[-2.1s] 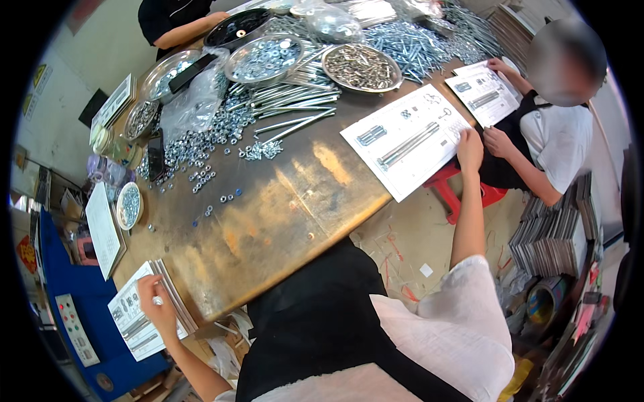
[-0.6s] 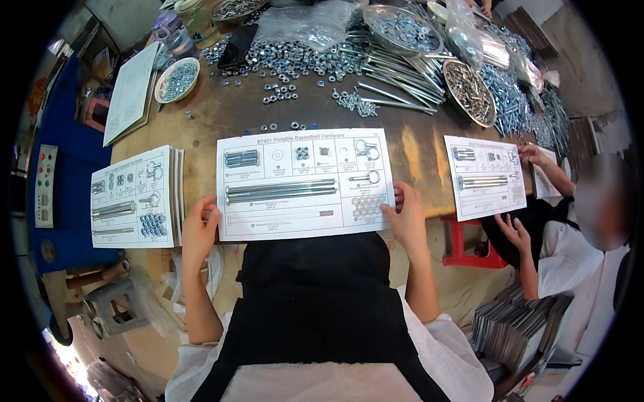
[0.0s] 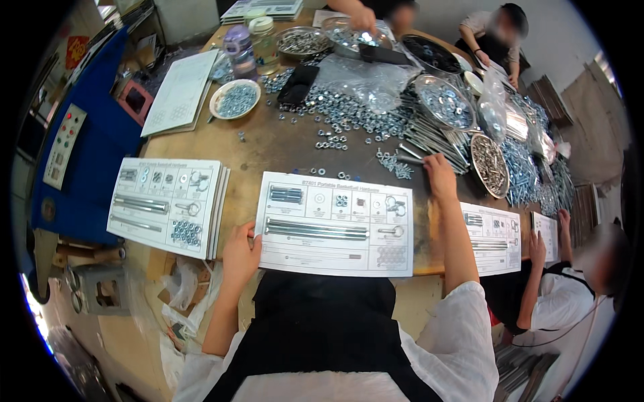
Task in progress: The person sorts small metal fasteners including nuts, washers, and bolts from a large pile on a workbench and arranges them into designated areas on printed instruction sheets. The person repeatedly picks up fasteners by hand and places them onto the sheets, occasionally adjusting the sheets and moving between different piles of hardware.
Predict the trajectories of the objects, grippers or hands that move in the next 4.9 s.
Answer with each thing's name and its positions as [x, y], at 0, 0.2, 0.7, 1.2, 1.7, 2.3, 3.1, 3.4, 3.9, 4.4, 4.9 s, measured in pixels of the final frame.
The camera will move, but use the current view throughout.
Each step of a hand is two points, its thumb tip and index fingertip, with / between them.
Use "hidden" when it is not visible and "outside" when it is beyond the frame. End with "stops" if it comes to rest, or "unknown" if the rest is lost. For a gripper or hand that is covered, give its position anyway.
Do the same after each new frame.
long steel bolt: [418, 162] [423, 144] [314, 254] [319, 253] stops
small bunch of hex nuts: hidden hidden hidden hidden hidden [340, 161] [341, 157] [341, 154] [375, 162] [402, 252] [401, 255]
small bunch of hex nuts: hidden hidden hidden hidden hidden [326, 160] [325, 161] [303, 156] [333, 148] [339, 159] [392, 255]
left hand: [257, 238]/[253, 223] [260, 236]/[257, 224] [277, 256]/[276, 248] [272, 258]/[274, 247] [317, 141]/[317, 132] [329, 161]/[323, 156] [328, 164]/[321, 158] [308, 154]/[299, 151] [336, 153]/[334, 145] [343, 166]/[347, 158] [388, 262]/[393, 251]
right hand: [426, 166]/[426, 161] [429, 161]/[428, 152] [315, 258]/[310, 248] [369, 258]/[368, 251] [347, 150]/[347, 135] [340, 166]/[343, 155] [341, 164]/[341, 154] [339, 159]/[341, 153] [375, 168]/[377, 162] [404, 256]/[406, 248] [406, 258]/[407, 248]

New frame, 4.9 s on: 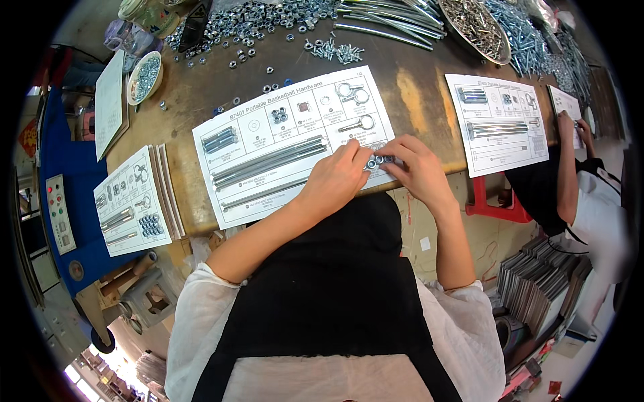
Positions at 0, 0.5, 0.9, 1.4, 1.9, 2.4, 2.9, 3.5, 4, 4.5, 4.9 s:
small bunch of hex nuts: [370, 164] [359, 171] stops
small bunch of hex nuts: hidden hidden hidden hidden [278, 58] [377, 138] [376, 154] stops
small bunch of hex nuts: hidden hidden hidden [249, 61] [252, 61] [358, 141] [364, 158] [359, 162] stops
left hand: [366, 175]/[367, 159] [335, 135]/[333, 120] [250, 58]/[248, 56] [252, 64]/[249, 60] [260, 63]/[258, 54] [355, 149]/[355, 138] [352, 165]/[365, 154] [251, 40]/[242, 34] [252, 79]/[250, 62] [247, 75]/[252, 60] [254, 75]/[259, 66]
right hand: [389, 165]/[384, 152] [383, 146]/[376, 131] [262, 56]/[256, 48] [293, 41]/[285, 43] [281, 66]/[278, 57] [383, 142]/[375, 131] [384, 149]/[378, 145] [272, 41]/[268, 28] [283, 76]/[281, 65] [288, 77]/[290, 66] [291, 74]/[290, 65]

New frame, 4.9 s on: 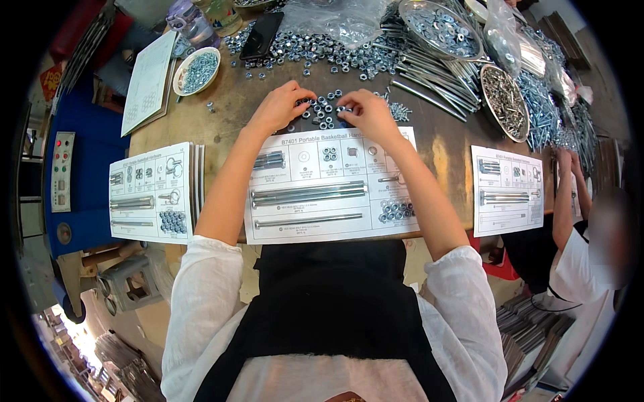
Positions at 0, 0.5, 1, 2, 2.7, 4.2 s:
small bunch of hex nuts: [343, 109] [423, 178] [405, 191] [403, 197] [403, 197] hidden
small bunch of hex nuts: [305, 102] [320, 108] [389, 194] [383, 200] [383, 200] hidden
few small screws: hidden hidden hidden [397, 111] [391, 110] [350, 151]
left hand: [307, 105]/[313, 97] [319, 117]/[325, 104] [386, 196]/[391, 188] [385, 113]/[382, 109] [377, 115]/[374, 110] [345, 154]/[338, 148]
right hand: [343, 115]/[344, 106] [420, 183]/[423, 171] [408, 197]/[406, 186] [404, 115]/[406, 109] [403, 119]/[406, 116] [360, 162]/[364, 154]

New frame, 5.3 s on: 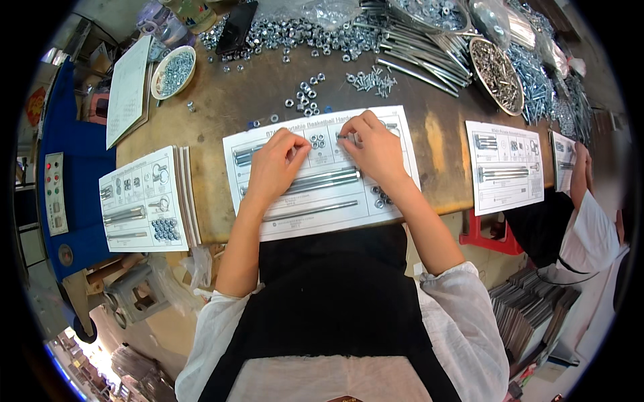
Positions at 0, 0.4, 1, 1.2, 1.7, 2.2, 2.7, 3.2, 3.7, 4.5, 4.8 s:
small stack of flat washers: hidden hidden [413, 2] outside [435, 21] [347, 136] [333, 146] [321, 182] [307, 189] [319, 179] [319, 177]
left hand: [305, 150]/[302, 149] [292, 149]/[289, 147] [268, 155]/[265, 153] [266, 158]/[264, 155] [265, 160]/[263, 158] [347, 140]/[335, 130] [332, 161]/[335, 135] [319, 197]/[322, 167] [301, 194]/[294, 173] [312, 189]/[314, 169] [294, 173]/[293, 153]
right hand: [347, 138]/[349, 132] [419, 12]/outside [408, 7]/outside outside [435, 1]/[438, 5] [362, 104]/[336, 81] [350, 117]/[314, 104] [321, 196]/[313, 185] [306, 199]/[301, 181] [315, 186]/[312, 177] [315, 185]/[309, 177]

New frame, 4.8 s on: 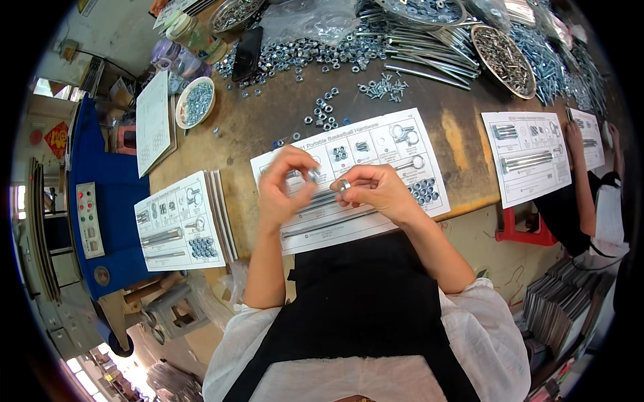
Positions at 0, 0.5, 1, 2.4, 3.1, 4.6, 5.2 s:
printed hardware sheet: [348, 180] [348, 180] [348, 180] [348, 180] [348, 180] [351, 174] [270, 185]
small stack of flat washers: [343, 186] [345, 183] [337, 190] [372, 156] [377, 159] hidden hidden
flat steel washers: [313, 175] [310, 154] stops
left hand: [319, 185]/[316, 166] [313, 163]/[310, 148] [338, 198]/[337, 177] [324, 178]/[320, 175] [344, 153]/[336, 143] [284, 245]/[280, 230] [205, 267]/[200, 254]
right hand: [339, 194]/[334, 187] [342, 194]/[336, 184] [336, 194]/[333, 189] [371, 157]/[361, 156] [376, 160]/[365, 158] [443, 134]/[440, 141] [375, 111]/[370, 113]

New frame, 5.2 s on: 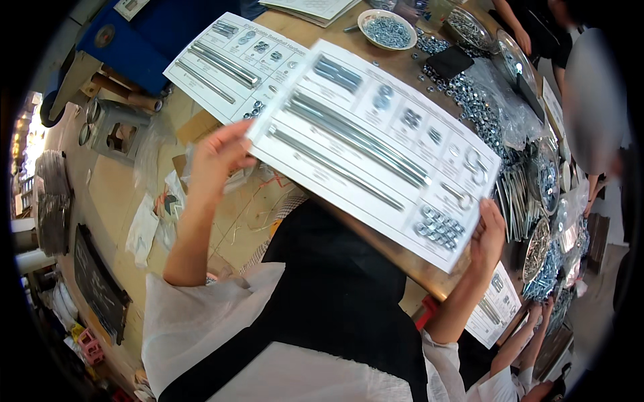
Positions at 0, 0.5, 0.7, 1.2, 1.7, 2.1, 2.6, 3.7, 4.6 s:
printed hardware sheet: [374, 151] [251, 80] [249, 79] [257, 79] [265, 73] stops
printed hardware sheet: [495, 308] [495, 308] [495, 308] [495, 308] [485, 304] [473, 306] [442, 265] [423, 217] [409, 210]
long steel bolt: hidden hidden hidden hidden [494, 203] [494, 203] [494, 203] [497, 202] [372, 224]
left hand: [248, 139]/[253, 122] [157, 63]/[167, 53] [159, 64]/[169, 56] [163, 70]/[168, 61] [129, 72]/[130, 65] [212, 51]/[221, 41] [402, 240]/[412, 231] [356, 181]/[368, 163] [332, 198]/[340, 188]
right hand: [484, 202]/[477, 197] [324, 108]/[319, 112] [318, 103]/[312, 107] [377, 129]/[364, 128] [511, 323]/[514, 318] [497, 340]/[498, 335] [477, 320]/[481, 311] [500, 212]/[502, 211] [403, 252]/[412, 246]

